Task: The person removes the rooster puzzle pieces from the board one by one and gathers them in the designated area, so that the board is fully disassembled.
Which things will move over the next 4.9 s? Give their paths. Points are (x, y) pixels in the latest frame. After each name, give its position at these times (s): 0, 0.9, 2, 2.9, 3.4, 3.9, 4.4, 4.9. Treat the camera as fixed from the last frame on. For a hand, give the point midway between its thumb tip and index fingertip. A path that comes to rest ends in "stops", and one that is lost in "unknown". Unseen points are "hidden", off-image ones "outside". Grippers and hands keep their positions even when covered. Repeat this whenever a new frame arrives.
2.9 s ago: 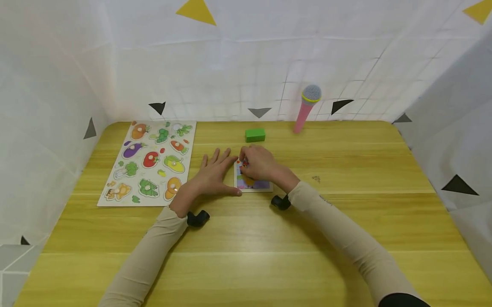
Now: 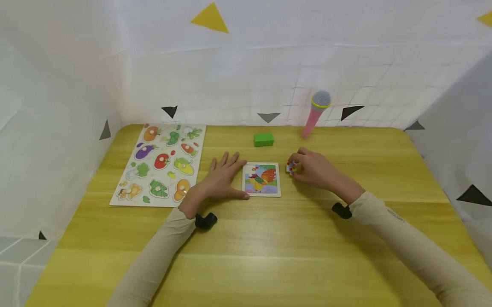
right hand: (296, 170) (301, 170) (291, 164) (267, 169) (262, 170) stops

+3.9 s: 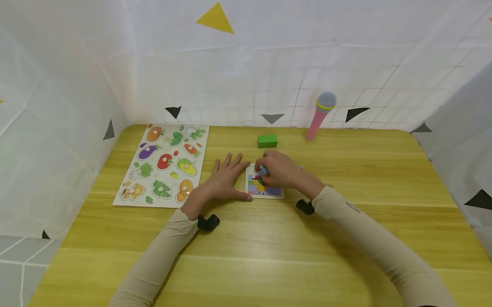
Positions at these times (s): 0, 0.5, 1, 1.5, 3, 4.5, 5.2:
blue sky puzzle piece: (263, 171) (263, 170) (263, 171) (263, 171) (277, 168) (316, 170) (317, 171)
right hand: (264, 175) (265, 174) (264, 174) (265, 174) (278, 171) (318, 173) (319, 175)

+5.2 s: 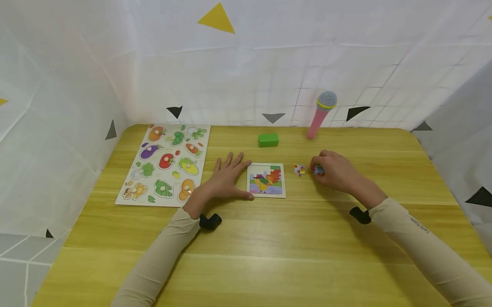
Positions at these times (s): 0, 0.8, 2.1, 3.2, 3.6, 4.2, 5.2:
right hand: (320, 173) (306, 172) (275, 176) (275, 176) (275, 177) (277, 177) (284, 174)

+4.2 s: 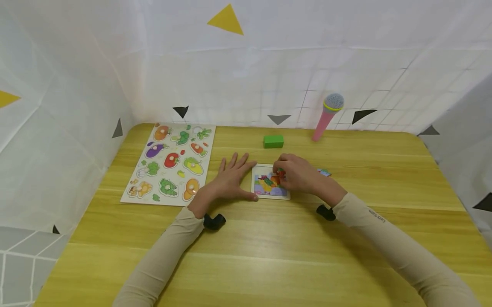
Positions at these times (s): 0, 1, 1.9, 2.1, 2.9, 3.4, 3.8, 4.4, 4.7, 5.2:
red and green rooster tail puzzle piece: (280, 173) (287, 171) (308, 173) (312, 173) (335, 174) (340, 176) stops
right hand: (282, 178) (289, 176) (310, 178) (314, 177) (336, 179) (341, 181) (342, 180) (336, 178) (324, 177) (303, 176)

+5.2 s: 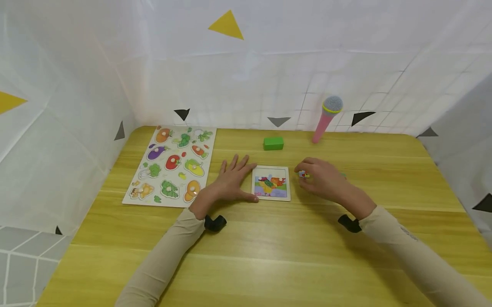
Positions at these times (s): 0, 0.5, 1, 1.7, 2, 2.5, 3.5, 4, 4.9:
right hand: (303, 177) (283, 181) (270, 182) (263, 183) stops

